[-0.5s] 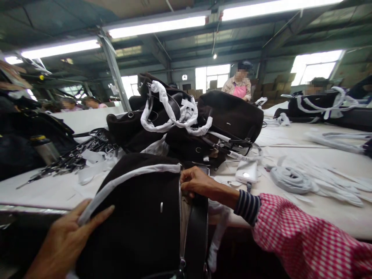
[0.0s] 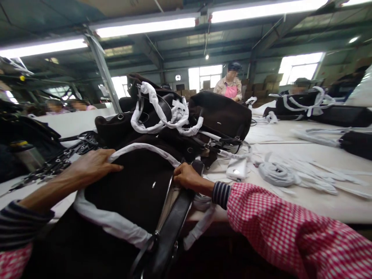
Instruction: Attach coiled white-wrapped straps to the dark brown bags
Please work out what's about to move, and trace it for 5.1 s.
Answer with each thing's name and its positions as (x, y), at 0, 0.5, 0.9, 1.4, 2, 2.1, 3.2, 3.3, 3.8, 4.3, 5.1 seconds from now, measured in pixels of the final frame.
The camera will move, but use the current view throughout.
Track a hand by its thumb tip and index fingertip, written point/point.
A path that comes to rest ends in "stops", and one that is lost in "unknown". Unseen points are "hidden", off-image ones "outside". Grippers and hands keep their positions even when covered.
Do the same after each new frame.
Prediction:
dark brown zippered bag with white-wrapped handles: (131, 213) (135, 217) (139, 215) (139, 212) (137, 212) (138, 212) (134, 206) (136, 203) (138, 216) (139, 217) (154, 183)
left hand: (123, 163)/(118, 165) (139, 176)/(143, 166) (170, 183)/(165, 187) (168, 174)/(162, 182) (169, 175)/(162, 184) (168, 176)/(161, 184) (169, 180)/(167, 184) (168, 183)/(172, 186) (156, 182)/(168, 184) (152, 186)/(169, 180) unknown
right hand: (177, 182)/(176, 184) (176, 183)/(178, 186) (175, 181)/(176, 182) (171, 180)/(168, 180) (174, 176)/(175, 176) (174, 174)/(174, 176) (170, 178)/(171, 179) (170, 179)/(172, 179) (172, 181)/(171, 175) (174, 191)/(173, 190) (178, 169)/(177, 166)

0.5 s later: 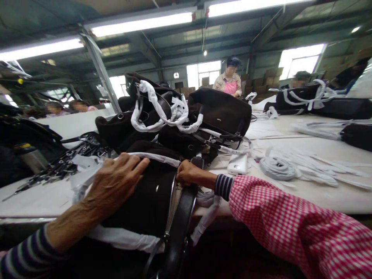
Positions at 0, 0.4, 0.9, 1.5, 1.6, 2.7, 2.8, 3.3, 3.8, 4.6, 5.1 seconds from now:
dark brown zippered bag with white-wrapped handles: (139, 213) (143, 211) (143, 208) (141, 208) (142, 208) (138, 202) (140, 199) (142, 212) (143, 212) (156, 180) (160, 177)
left hand: (141, 174)/(145, 164) (172, 180)/(167, 184) (170, 171)/(164, 179) (171, 172)/(164, 180) (171, 172)/(164, 180) (171, 177)/(169, 181) (171, 180)/(174, 182) (158, 179)/(170, 181) (155, 183)/(171, 176) unknown
right hand: (178, 180)/(180, 182) (177, 178)/(178, 179) (173, 177)/(170, 177) (176, 173)/(177, 173) (176, 171)/(176, 172) (172, 175)/(174, 175) (172, 176)/(174, 175) (174, 177)/(173, 172) (177, 187)/(175, 186) (180, 166)/(178, 163) (183, 173)/(180, 172)

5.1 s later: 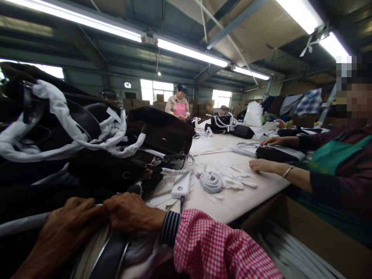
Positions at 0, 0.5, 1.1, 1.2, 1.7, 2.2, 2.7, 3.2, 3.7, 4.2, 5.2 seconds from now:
dark brown zippered bag with white-wrapped handles: (58, 240) (60, 238) (42, 253) (32, 266) outside (43, 272) (60, 263) (65, 256) (40, 275) outside outside
coiled white-wrapped strap: (211, 181) (211, 181) (211, 181) (211, 181) (211, 181) (211, 181) (210, 183) (211, 183) (203, 184) (128, 227) (74, 248)
left hand: (95, 215)/(103, 214) (100, 216)/(112, 214) (103, 212)/(108, 214) (103, 212)/(108, 213) (103, 213)/(107, 213) (102, 213)/(107, 213) (100, 214)/(108, 214) (101, 214)/(108, 214) (103, 214)/(109, 214) (91, 210)/(103, 213) (71, 204)/(85, 202)
right hand: (109, 218)/(104, 217) (189, 164)/(188, 165) (189, 161)/(191, 166) (194, 167)/(196, 171) (207, 195)/(209, 197) (199, 192)/(197, 192) (207, 176)/(206, 176) (202, 175)/(200, 175) (201, 166)/(202, 168) (129, 185)/(136, 187) (80, 210)/(85, 214)

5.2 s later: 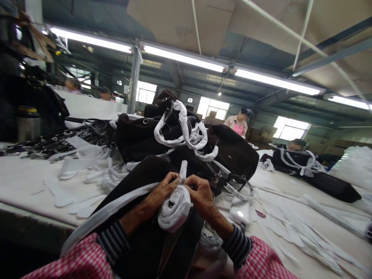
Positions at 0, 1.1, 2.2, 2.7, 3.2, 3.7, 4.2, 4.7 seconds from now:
coiled white-wrapped strap: (174, 208) (186, 213) (176, 216) (173, 216) (173, 217) (173, 218) stops
left hand: (180, 179)/(180, 181) (184, 188)/(183, 190) (179, 187)/(175, 190) (182, 186)/(178, 184) (182, 186)/(179, 183) (180, 186)/(175, 190) (183, 190)/(180, 191) (182, 190)/(179, 191)
right hand: (182, 185)/(183, 190) (190, 184)/(188, 186) (182, 185)/(179, 186) (182, 190)/(177, 187) (177, 191)/(177, 192) (185, 180)/(186, 184) (183, 176)/(187, 183) (191, 189)/(193, 202)

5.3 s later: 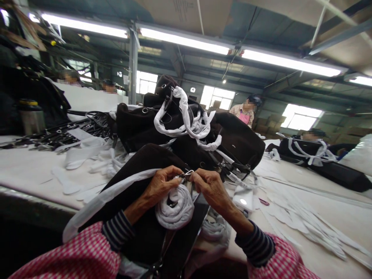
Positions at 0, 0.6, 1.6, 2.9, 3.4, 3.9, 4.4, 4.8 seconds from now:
coiled white-wrapped strap: (174, 206) (175, 207) (178, 210) (228, 247) (211, 237) stops
left hand: (184, 180)/(184, 176) (181, 175)/(184, 176) (176, 172)/(176, 175) (179, 188)/(181, 190) (181, 178)/(179, 182) stops
right hand: (191, 174)/(195, 188) (186, 177)/(190, 189) (182, 178)/(182, 181) (198, 194)/(199, 199) (187, 188)/(185, 191) stops

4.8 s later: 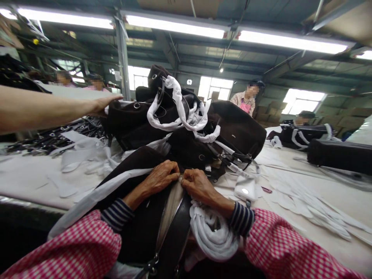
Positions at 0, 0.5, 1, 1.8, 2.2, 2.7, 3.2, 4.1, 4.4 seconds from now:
coiled white-wrapped strap: (213, 231) (211, 229) (211, 229) (208, 226) (207, 223) (207, 224) (207, 224) (200, 211) (199, 211)
left hand: (179, 174)/(178, 177) (177, 174)/(177, 177) (176, 175)/(176, 176) (179, 174)/(177, 178) (174, 178)/(176, 177) (174, 178)/(177, 181) (175, 176)/(176, 180) (173, 160)/(170, 166) (177, 168)/(175, 170)
right hand: (185, 182)/(185, 186) (184, 182)/(183, 186) (185, 181)/(184, 185) (181, 183)/(182, 182) (181, 180)/(179, 181) (183, 182)/(182, 182) (182, 185)/(180, 181) (182, 165)/(185, 165) (178, 161)/(178, 165)

